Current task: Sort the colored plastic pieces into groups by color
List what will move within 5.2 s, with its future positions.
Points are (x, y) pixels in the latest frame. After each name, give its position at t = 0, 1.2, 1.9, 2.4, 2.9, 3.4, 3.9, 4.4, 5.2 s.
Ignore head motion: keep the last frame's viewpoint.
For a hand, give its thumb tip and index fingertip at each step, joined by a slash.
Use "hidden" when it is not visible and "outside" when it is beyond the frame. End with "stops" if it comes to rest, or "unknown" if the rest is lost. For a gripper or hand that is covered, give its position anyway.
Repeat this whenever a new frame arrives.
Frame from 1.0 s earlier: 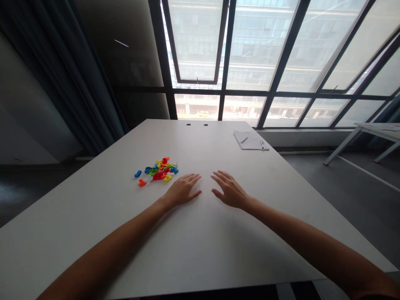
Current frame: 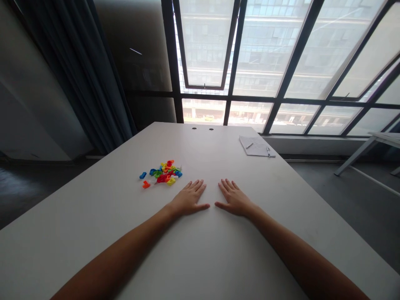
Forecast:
blue plastic block: (179, 174) (183, 175) (212, 193) (212, 193) (218, 194) (220, 192) (222, 191) (224, 177) (223, 172)
narrow blue plastic piece: (143, 175) (143, 175) (143, 175) (161, 180) (178, 185) (192, 189) stops
orange plastic piece: (146, 184) (146, 184) (146, 184) (179, 183) (200, 182) stops
red rectangular piece with hole: hidden hidden (183, 210) (183, 210) (195, 234) stops
yellow square piece with hole: (171, 181) (175, 184) (193, 217) (193, 217) (205, 228) stops
left hand: (210, 207)/(208, 186) (182, 167)/(181, 166) (188, 181)/(191, 173) (173, 181)/(173, 175) (205, 202)/(206, 187) (194, 193)/(200, 183) (187, 192)/(194, 192) (191, 193)/(194, 190) (191, 193)/(195, 187)
right hand: (214, 205)/(217, 184) (227, 188)/(224, 181) (229, 189)/(224, 182) (228, 190)/(223, 185) (221, 201)/(214, 188) (223, 200)/(216, 190) (224, 194)/(220, 189) (224, 180)/(222, 172) (223, 175)/(221, 165)

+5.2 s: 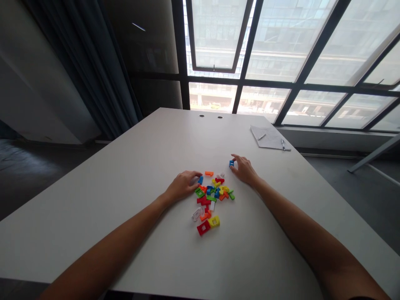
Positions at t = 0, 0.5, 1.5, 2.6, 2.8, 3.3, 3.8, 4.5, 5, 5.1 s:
blue plastic block: (232, 163) (235, 177) (236, 179) (236, 178) (236, 176) (253, 158) stops
small red plastic piece: (220, 180) (220, 180) (221, 159) stops
clear plastic piece: (222, 176) (222, 176) (222, 176) (222, 176) (222, 176) (222, 176) (222, 176) (231, 186) (235, 192) (235, 192)
right hand: (232, 166)/(231, 155) (236, 181)/(231, 174) (223, 162)/(220, 160) (235, 183)/(235, 171) (237, 179)/(236, 170) (253, 161)/(252, 152) (231, 172)/(223, 169) (234, 183)/(224, 184) (226, 191)/(225, 189) (226, 187)/(225, 187)

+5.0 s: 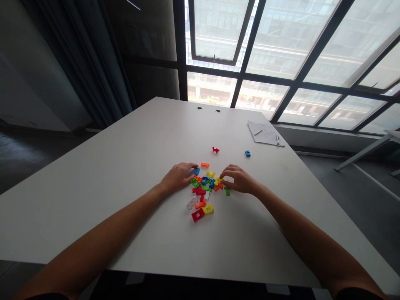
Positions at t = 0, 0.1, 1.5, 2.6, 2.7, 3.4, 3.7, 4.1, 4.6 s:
yellow plastic piece: (219, 180) (219, 179) (231, 151) stops
yellow plastic piece: (211, 174) (211, 174) (211, 174) (231, 156) stops
yellow plastic piece: hidden hidden (217, 180) (217, 180) (217, 180) (217, 180) (225, 163) (233, 160) (231, 160)
right hand: (221, 183)/(220, 181) (221, 179)/(220, 179) (223, 161)/(218, 161) (234, 157)/(231, 157) (234, 157)/(231, 155) (216, 186)/(213, 179) (225, 166)/(224, 163) (234, 163)/(236, 161) (231, 160)/(231, 160)

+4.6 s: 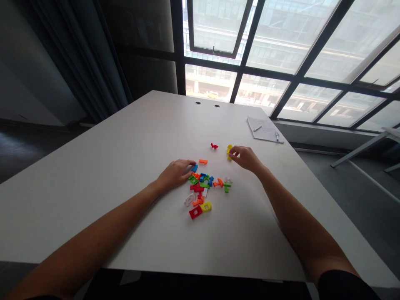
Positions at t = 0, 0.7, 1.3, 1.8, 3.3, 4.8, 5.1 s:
yellow square piece with hole: (206, 207) (207, 206) (232, 163) (232, 160) hidden (232, 160) (232, 160)
clear plastic piece: (228, 181) (228, 181) (228, 181) (228, 181) (221, 171) hidden hidden
right hand: (229, 156)/(229, 157) (210, 213)/(208, 203) (233, 166)/(234, 163) (232, 164)/(235, 161) (225, 172)/(221, 171) (213, 174)/(205, 177) (206, 183)/(202, 183)

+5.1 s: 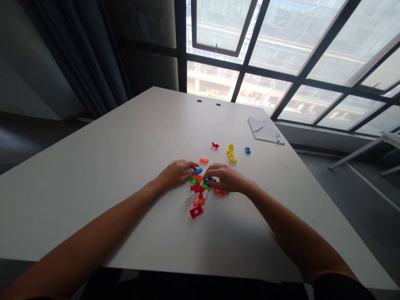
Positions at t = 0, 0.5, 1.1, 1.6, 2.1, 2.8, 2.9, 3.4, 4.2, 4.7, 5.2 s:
red T-shaped plastic piece: (198, 188) (198, 188) (199, 188) (210, 164) (215, 149) stops
blue plastic piece: (208, 177) (208, 177) (208, 177) (208, 177) (208, 177) (208, 177) (208, 177) (208, 177) (211, 182) (252, 151) (251, 153)
right hand: (207, 182)/(202, 182) (201, 191)/(198, 188) (202, 191)/(200, 189) (214, 167)/(211, 165) (216, 150)/(218, 145) (212, 171)/(209, 172) (214, 175)/(209, 175) (216, 185)/(209, 177) (213, 182)/(206, 177) (250, 151)/(251, 147) (254, 153)/(255, 147)

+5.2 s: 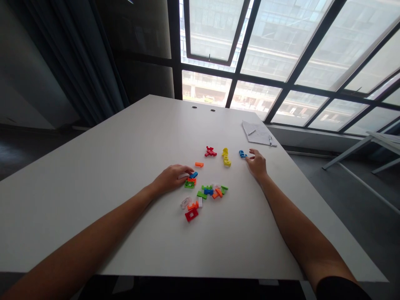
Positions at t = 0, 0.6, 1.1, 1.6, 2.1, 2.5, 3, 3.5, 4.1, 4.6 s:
narrow blue plastic piece: (194, 175) (195, 176) (219, 161) (249, 152) stops
blue plastic piece: (208, 192) (208, 192) (208, 192) (208, 192) (208, 192) (209, 191) (211, 184) (245, 161) stops
right hand: (247, 155)/(248, 150) (199, 176)/(192, 173) (223, 163)/(220, 161) (251, 153)/(249, 152) (253, 154)/(249, 149) (211, 192)/(208, 190) (215, 185)/(213, 183) (246, 162)/(246, 161) (247, 160)/(250, 162) (222, 188)/(219, 185)

